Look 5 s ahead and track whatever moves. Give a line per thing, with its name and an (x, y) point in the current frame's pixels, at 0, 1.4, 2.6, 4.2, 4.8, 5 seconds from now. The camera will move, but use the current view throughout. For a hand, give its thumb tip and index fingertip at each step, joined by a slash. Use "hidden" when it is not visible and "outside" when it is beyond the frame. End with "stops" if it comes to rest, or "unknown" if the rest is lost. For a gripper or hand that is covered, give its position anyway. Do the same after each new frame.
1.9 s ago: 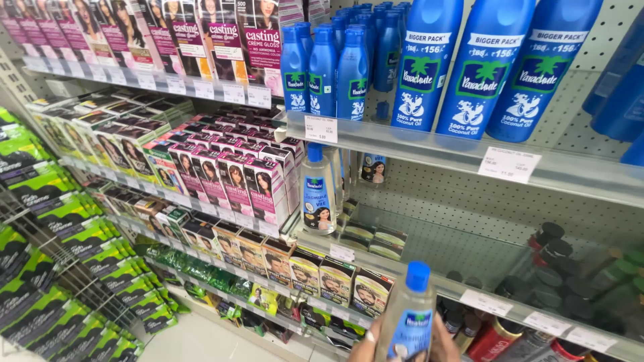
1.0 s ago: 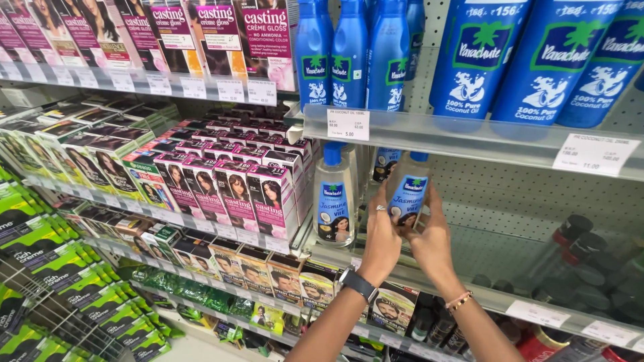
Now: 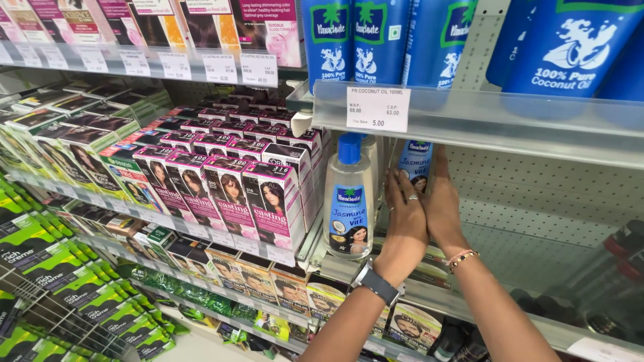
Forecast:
clear jasmine hair oil bottle with blue cap: (415, 161) (416, 161) hidden (389, 166) stops
left hand: (418, 213)/(395, 171) (423, 223)/(404, 171) outside unknown
right hand: (411, 179)/(444, 142) (422, 192)/(460, 153) outside outside unknown

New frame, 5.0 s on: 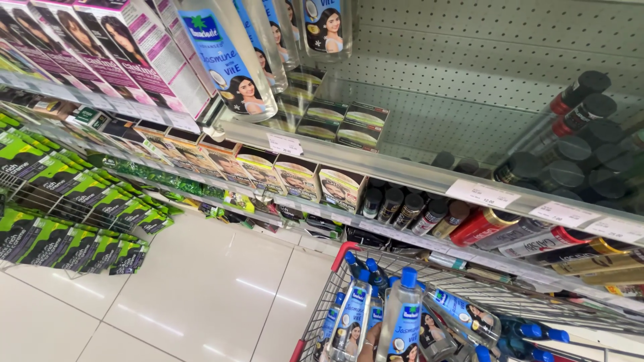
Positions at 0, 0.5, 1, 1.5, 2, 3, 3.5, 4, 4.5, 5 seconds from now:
clear jasmine hair oil bottle with blue cap: (402, 324) (400, 300) (356, 208) (312, 82) (299, 65) (303, 27) (310, 19) (315, 15) (312, 11) (313, 6)
left hand: (393, 345)/(387, 323) (379, 318)/(375, 293) (319, 256)/(304, 202) (270, 109)/(252, 55) (268, 97)/(248, 45) (289, 90)/(264, 46) (291, 94)/(290, 54) (295, 93)/(290, 48) (292, 95)/(286, 39) (291, 89)/(281, 32)

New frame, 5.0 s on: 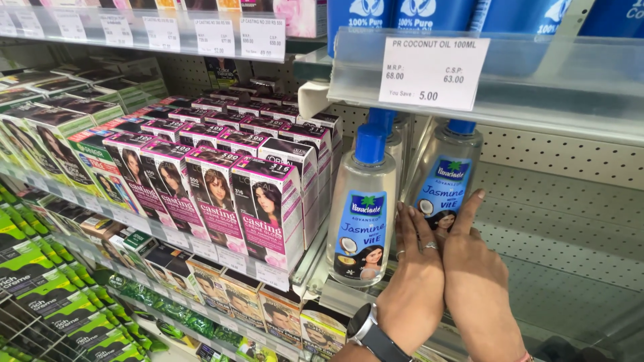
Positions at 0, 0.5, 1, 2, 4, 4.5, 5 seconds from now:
clear jasmine hair oil bottle with blue cap: (443, 184) (435, 181) (411, 189) stops
clear jasmine hair oil bottle with blue cap: hidden hidden hidden outside outside outside (466, 352)
left hand: (430, 269)/(430, 213) (442, 272)/(425, 221) outside outside outside outside outside/(457, 328)
right hand: (439, 234)/(487, 197) (459, 268)/(509, 231) outside outside unknown

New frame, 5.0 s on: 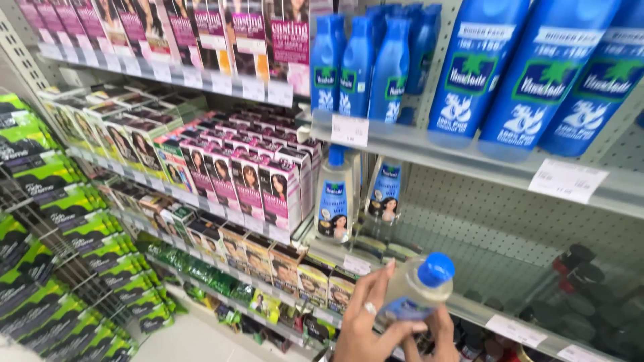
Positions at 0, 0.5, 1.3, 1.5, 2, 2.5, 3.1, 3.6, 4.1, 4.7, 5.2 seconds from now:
clear jasmine hair oil bottle with blue cap: (413, 300) (394, 224) (394, 212) (396, 211) (397, 209) (397, 206) (370, 188) stops
left hand: (420, 328)/(389, 265) (394, 233)/(369, 194) (381, 235)/(368, 203) (382, 236)/(370, 203) (383, 234)/(369, 201) (383, 232)/(370, 198) (377, 246)/(365, 213) outside outside outside outside
right hand: (398, 317)/(435, 286) (385, 247)/(413, 219) (387, 238)/(414, 211) (392, 239)/(418, 208) (392, 240)/(418, 204) (388, 235)/(418, 201) (399, 245)/(451, 214) outside outside outside outside

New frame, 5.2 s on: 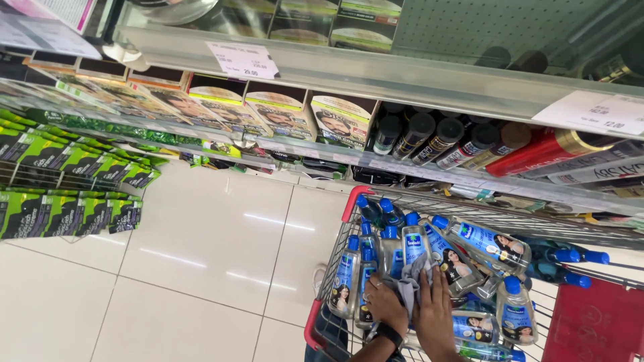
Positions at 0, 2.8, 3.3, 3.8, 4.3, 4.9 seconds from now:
clear jasmine hair oil bottle with blue cap: (392, 261) hidden (364, 122) outside outside outside

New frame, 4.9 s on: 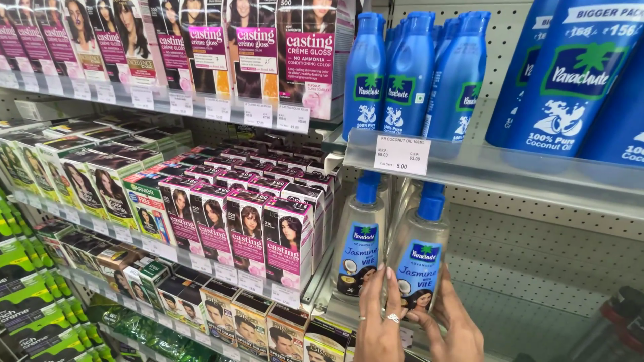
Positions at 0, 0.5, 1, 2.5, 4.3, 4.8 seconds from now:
left hand: (400, 312)/(392, 271) (403, 314)/(395, 273) (406, 353)/(386, 315) outside outside unknown
right hand: (418, 313)/(446, 263) (421, 311)/(454, 263) outside/(501, 324) outside outside unknown

